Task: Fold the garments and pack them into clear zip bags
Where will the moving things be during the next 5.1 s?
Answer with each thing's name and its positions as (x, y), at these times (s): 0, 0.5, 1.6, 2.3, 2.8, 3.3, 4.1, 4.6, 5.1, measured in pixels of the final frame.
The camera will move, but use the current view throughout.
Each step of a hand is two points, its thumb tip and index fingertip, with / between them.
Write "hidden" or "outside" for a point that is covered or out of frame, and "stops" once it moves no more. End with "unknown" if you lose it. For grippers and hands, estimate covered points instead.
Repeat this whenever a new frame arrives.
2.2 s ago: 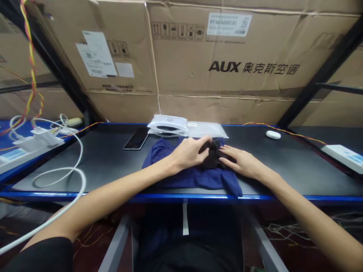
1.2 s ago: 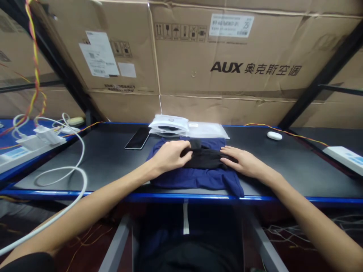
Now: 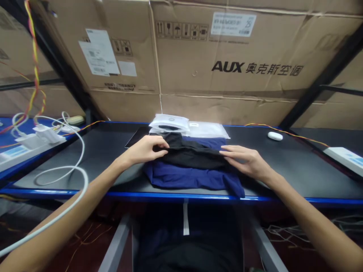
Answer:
black garment: (191, 154) (193, 164) (194, 162) (195, 165) (195, 167) stops
clear zip bag with round logo: (170, 122) (170, 122) (170, 122) (170, 122) (170, 122) (170, 122) (173, 123) (200, 144) (199, 145)
left hand: (168, 151)/(167, 150) (167, 184)/(167, 184) (182, 136)/(185, 135) (191, 159)/(195, 145) unknown
right hand: (228, 158)/(220, 156) (232, 180)/(228, 182) (222, 138)/(221, 140) (209, 157)/(201, 144) (206, 166)/(200, 148) (206, 166)/(200, 148) (207, 166)/(200, 149) (221, 153)/(213, 144) (221, 154)/(214, 145)

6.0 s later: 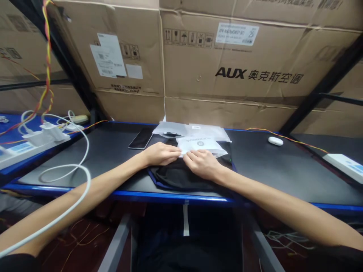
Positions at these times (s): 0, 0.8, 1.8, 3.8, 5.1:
black garment: hidden hidden hidden (202, 164) (208, 156)
clear zip bag with round logo: (201, 146) (196, 141) (200, 140) (206, 130) (206, 129)
left hand: (177, 156)/(179, 157) (171, 142)/(174, 144) (202, 153)/(203, 146) (178, 169)/(200, 167) (190, 165)/(206, 153)
right hand: (189, 157)/(189, 160) (218, 153)/(218, 156) (219, 156)/(211, 156) (223, 140)/(216, 138) (226, 159)/(217, 154)

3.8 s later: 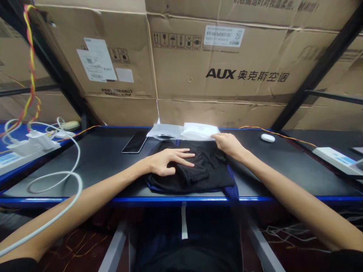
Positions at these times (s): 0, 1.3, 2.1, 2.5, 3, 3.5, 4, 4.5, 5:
black garment: (197, 165) (202, 157) (212, 154) (209, 156) (198, 155) (199, 157) (191, 154) stops
left hand: (173, 172)/(194, 168) (185, 166)/(200, 154) (227, 168)/(214, 159) (207, 150)/(203, 154) (178, 151)/(182, 146) (195, 173)/(194, 162) (161, 135)/(162, 130) (164, 140)/(168, 137) (170, 149)/(170, 148)
right hand: (217, 140)/(211, 138) (220, 159)/(212, 153) (225, 155)/(216, 152) (220, 158)/(216, 150) (219, 162)/(214, 152) (219, 162)/(215, 152) (219, 162)/(215, 152) (221, 160)/(214, 150) (219, 164)/(217, 164)

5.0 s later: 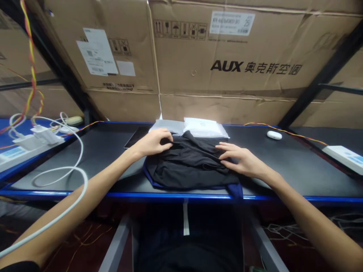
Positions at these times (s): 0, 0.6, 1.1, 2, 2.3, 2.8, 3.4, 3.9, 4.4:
black garment: (193, 153) (194, 160) stops
clear zip bag: (170, 126) (170, 126) (170, 126) (170, 126) (170, 126) (170, 126) (170, 126) (168, 125) (184, 129)
left hand: (173, 145)/(172, 144) (171, 168)/(168, 170) (188, 137)/(191, 138) (194, 149)/(196, 139) (189, 166)/(194, 149) (189, 166)/(193, 150) (174, 135)/(178, 128) (170, 130)/(180, 124) (183, 134)/(195, 126)
right hand: (223, 161)/(220, 162) (228, 175)/(222, 175) (224, 151)/(223, 152) (216, 140)/(213, 138) (204, 168)/(197, 149) stops

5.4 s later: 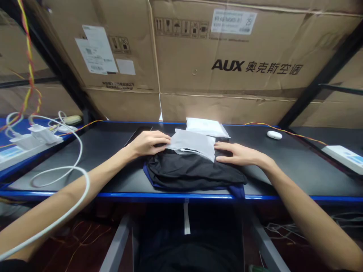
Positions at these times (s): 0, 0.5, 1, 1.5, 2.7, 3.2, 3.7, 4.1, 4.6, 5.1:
left hand: (166, 146)/(170, 145) (167, 151)/(170, 152) (165, 152)/(165, 155) (167, 150)/(168, 152) (159, 137)/(165, 139) (184, 152)/(194, 146) unknown
right hand: (217, 159)/(212, 147) (190, 154)/(185, 150) (174, 153)/(172, 155) (187, 154)/(186, 157) (212, 155)/(215, 159) (210, 151)/(212, 154) (209, 151)/(212, 156) (210, 151)/(211, 154) stops

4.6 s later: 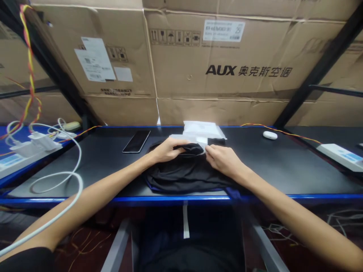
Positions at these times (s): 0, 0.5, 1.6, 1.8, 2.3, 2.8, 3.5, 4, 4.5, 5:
black garment: (192, 150) (190, 155) (194, 165) (193, 169) (194, 175) (194, 172) (199, 160) (203, 155) (209, 152) (210, 152)
clear zip bag: (189, 142) (189, 142) (192, 140) (194, 140) (197, 136) (198, 128) stops
left hand: (187, 150)/(197, 147) (182, 157)/(195, 157) (177, 166)/(202, 162) (180, 172)/(202, 166) (171, 182)/(202, 177) (173, 175)/(202, 170) (180, 166)/(201, 151) (188, 152)/(196, 144) (223, 164)/(208, 156) (211, 146)/(202, 149)
right hand: (208, 155)/(207, 155) (209, 154)/(208, 154) (212, 154)/(199, 149) (216, 151)/(205, 147) (219, 143)/(206, 138) (211, 136)/(205, 133) (219, 153)/(211, 148) (224, 157)/(216, 152) (225, 155)/(215, 153) (219, 159)/(214, 148)

